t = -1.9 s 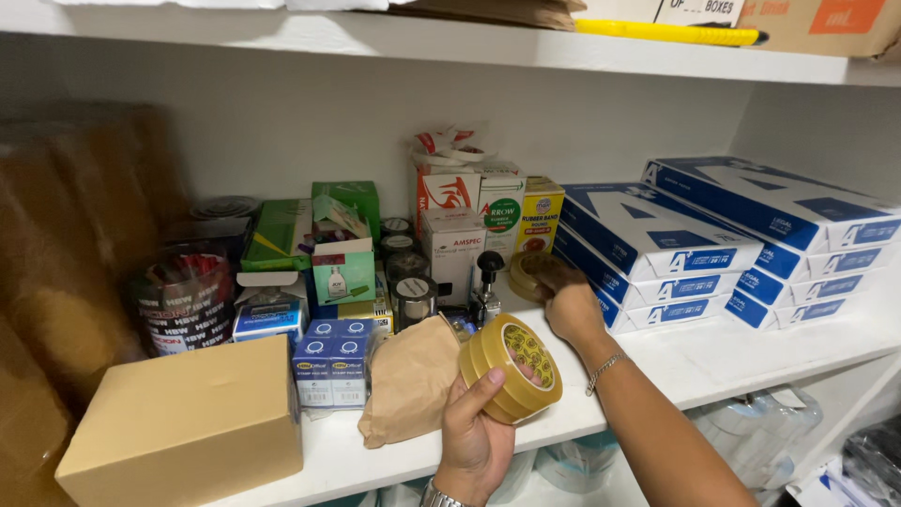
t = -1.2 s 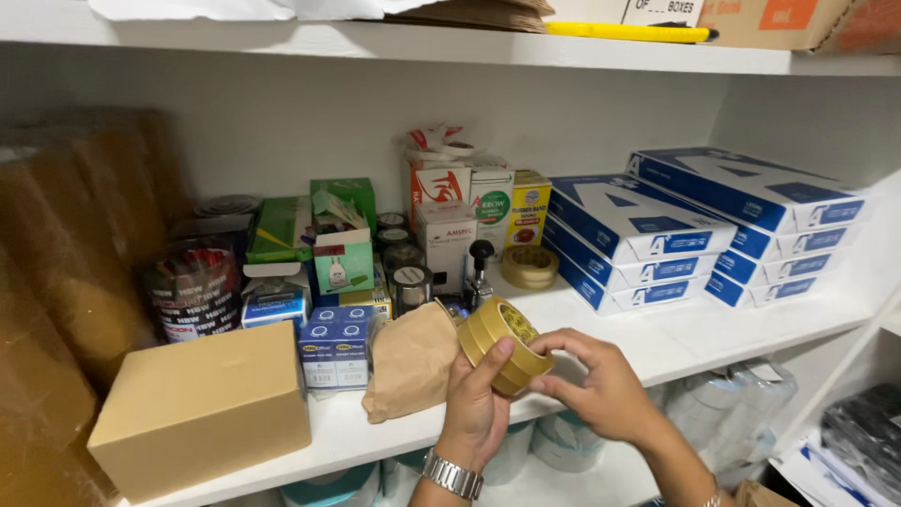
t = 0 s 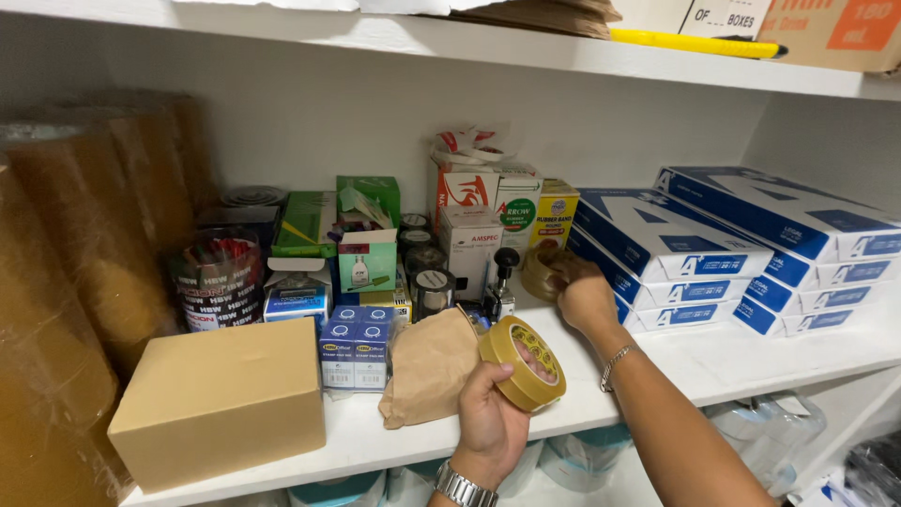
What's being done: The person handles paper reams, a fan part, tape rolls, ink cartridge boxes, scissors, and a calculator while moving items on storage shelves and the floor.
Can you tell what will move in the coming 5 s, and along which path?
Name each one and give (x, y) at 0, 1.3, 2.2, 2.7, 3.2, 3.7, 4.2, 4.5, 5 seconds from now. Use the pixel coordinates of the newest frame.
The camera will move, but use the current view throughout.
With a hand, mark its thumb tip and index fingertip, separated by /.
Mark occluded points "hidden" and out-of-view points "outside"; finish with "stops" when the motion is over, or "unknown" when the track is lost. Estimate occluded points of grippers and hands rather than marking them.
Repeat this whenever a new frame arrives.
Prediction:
yellowish clear tape roll: (531, 358) (565, 262) (543, 259) stops
yellowish clear tape roll: (514, 372) (530, 356) (590, 269) (572, 258) (560, 251) stops
left hand: (511, 375)/(517, 349) (564, 358)/(567, 341) (600, 329)/(589, 300) (569, 248)/(564, 252) (838, 420)/(860, 403) outside outside outside (825, 494)/(789, 501)
right hand: (565, 293)/(551, 270) (569, 299)/(577, 278) (576, 316)/(592, 305) (596, 356)/(600, 332) outside/(714, 398) outside outside outside outside

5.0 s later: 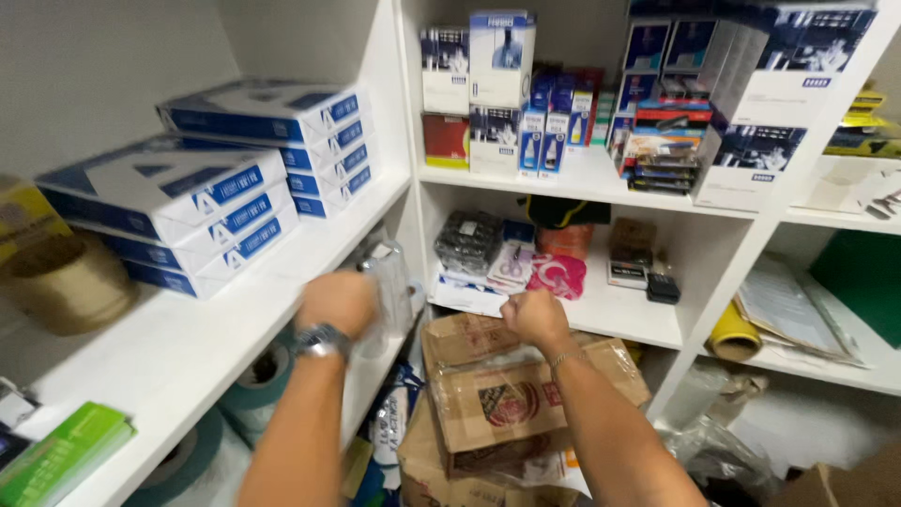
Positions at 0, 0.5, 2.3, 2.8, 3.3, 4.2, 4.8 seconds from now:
Epson 664 black ink box: (555, 145) (555, 145) (555, 145) (555, 145) (555, 145) (557, 127) (587, 161)
left hand: (381, 290)/(372, 311) (346, 278)/(354, 277) (318, 263)/(322, 257) (287, 290)/(294, 289) (271, 305)/(282, 300) (291, 300)/(296, 294) (521, 173)/(526, 151)
right hand: (505, 306)/(512, 308) (550, 326)/(547, 325) unknown

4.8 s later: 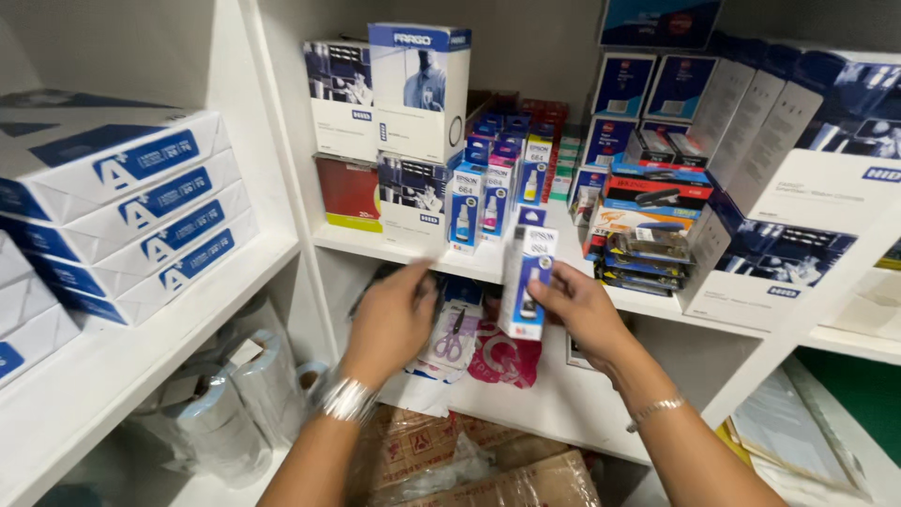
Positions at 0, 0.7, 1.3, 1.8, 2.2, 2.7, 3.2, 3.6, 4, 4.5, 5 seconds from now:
Epson 664 black ink box: (529, 282) (611, 410) (566, 423) (513, 212) (514, 209) (514, 205) (520, 210) (522, 211) (500, 214) (501, 216) (502, 224)
Epson 664 cyan ink box: (465, 206) (477, 220) (472, 220) (471, 199) (464, 207) (472, 185) (469, 187) (466, 187) (459, 215) stops
left hand: (428, 305)/(438, 269) (472, 234)/(472, 209) (463, 219)/(471, 183) (460, 210)/(480, 174) (451, 250)/(463, 200) (483, 220)/(468, 197) (476, 217)/(460, 195) (477, 216)/(460, 194) (439, 237)/(439, 193) (380, 340)/(384, 343) (390, 324)/(373, 354)
right hand: (519, 294)/(522, 279) (607, 427)/(598, 394) (564, 443)/(562, 411) (509, 230)/(528, 198) (503, 247)/(529, 207) (511, 243)/(534, 207) (518, 242)/(537, 204) (526, 240)/(546, 206) (492, 246)/(514, 217) (493, 242)/(527, 214) (496, 247)/(530, 219)

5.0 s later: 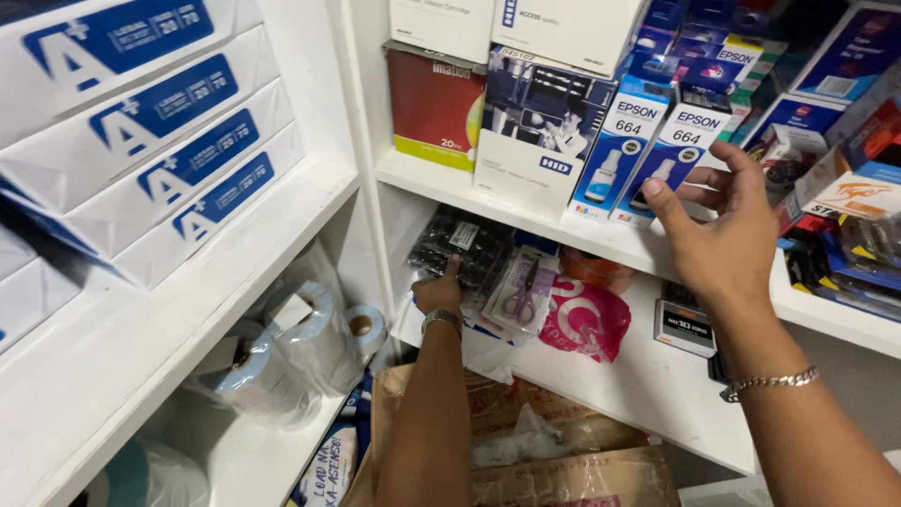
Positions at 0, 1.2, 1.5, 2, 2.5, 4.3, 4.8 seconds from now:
Epson 664 black ink box: (672, 159) (648, 153) stops
plastic-wrapped black pack: (462, 242) (456, 387) (464, 456) (556, 476) (583, 498) hidden (520, 492)
plastic-wrapped black pack: (470, 277) (470, 277) (470, 277) (470, 277) (470, 277) (460, 239) (439, 423)
left hand: (460, 262)/(434, 290) (434, 418)/(422, 385) (443, 482)/(432, 446) (485, 481)/(495, 470) (467, 427)/(469, 418) (452, 257)/(430, 269) (426, 455)/(432, 442)
right hand: (654, 194)/(715, 155) (595, 404)/(574, 399) (528, 494)/(520, 473) (553, 477)/(558, 460) (593, 495)/(591, 479) unknown

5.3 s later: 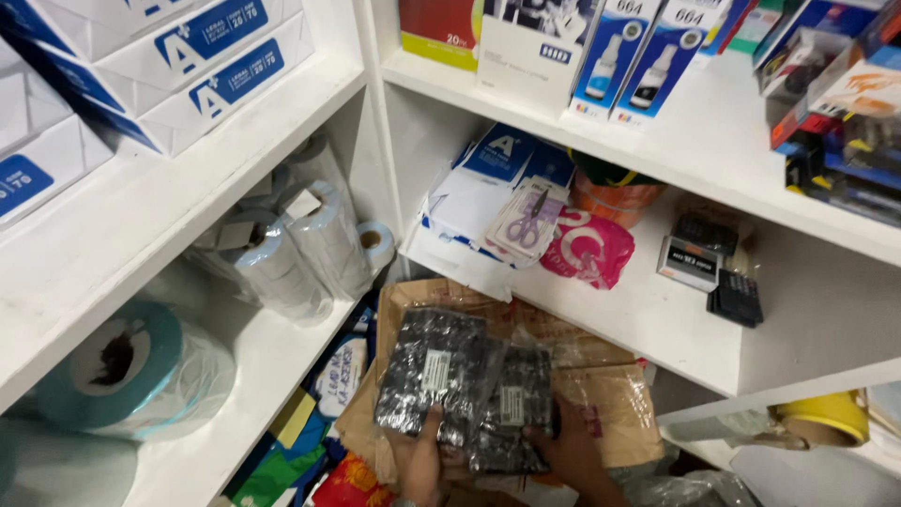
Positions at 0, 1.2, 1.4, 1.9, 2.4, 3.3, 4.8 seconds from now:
plastic-wrapped black pack: (435, 375) (442, 370) (440, 366) (428, 354) stops
packaged purple scissors: (528, 220) (528, 220) (528, 220) (528, 220) (527, 210) (524, 300) (505, 394)
pink printed plastic pouch: (588, 249) (588, 249) (588, 249) (588, 249) (588, 249) (588, 249) (579, 232)
left hand: (441, 410)/(384, 420) (493, 380)/(436, 322) (486, 379)/(435, 323) (482, 338)/(447, 308) (478, 339)/(448, 309) (483, 343)/(451, 309) (486, 354)/(476, 317)
right hand: (530, 436)/(552, 398) (528, 436)/(551, 399) (528, 436)/(546, 401) (522, 321)/(548, 288) (487, 260)/(487, 216) (538, 337)/(523, 316) (588, 238)/(587, 255)

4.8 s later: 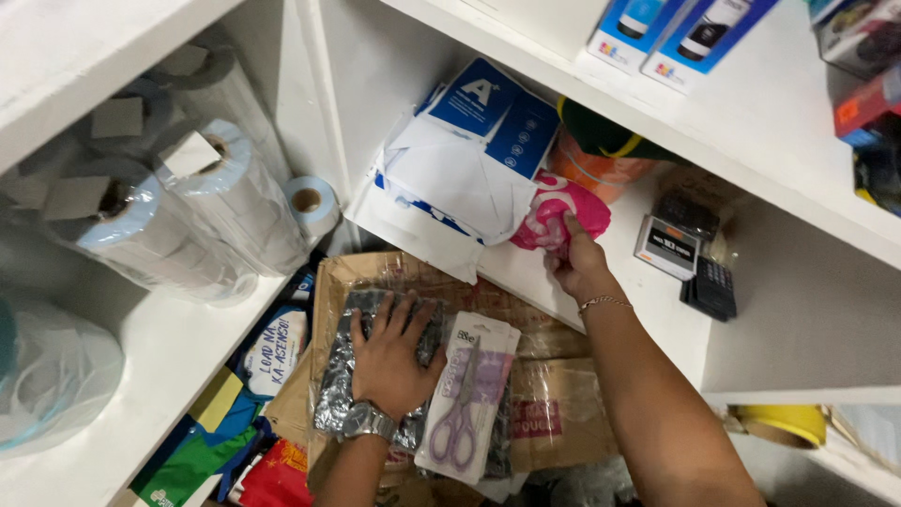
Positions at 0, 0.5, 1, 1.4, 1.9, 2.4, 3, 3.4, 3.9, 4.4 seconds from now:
pink printed plastic pouch: (560, 214) (577, 269) (547, 414) stops
black calculator: (710, 289) (710, 289) (710, 289) (710, 289) (711, 281) (702, 275) (718, 271) (600, 313) (290, 414) (145, 357)
left hand: (446, 356)/(436, 312) (444, 358)/(434, 313) (443, 362)/(432, 316) (442, 363)/(431, 317) (444, 361)/(432, 315) (445, 358)/(434, 313) (446, 359)/(434, 314) (449, 354)/(443, 323) (288, 448)/(304, 427) (157, 371)/(153, 373)
right hand: (568, 221)/(565, 238) (589, 300)/(586, 299) (563, 445)/(563, 429) (568, 438)/(590, 427) (662, 325)/(717, 287) (686, 302)/(728, 277) (692, 301)/(731, 279) (602, 365)/(622, 301) (360, 452)/(297, 465) (501, 400)/(486, 376)

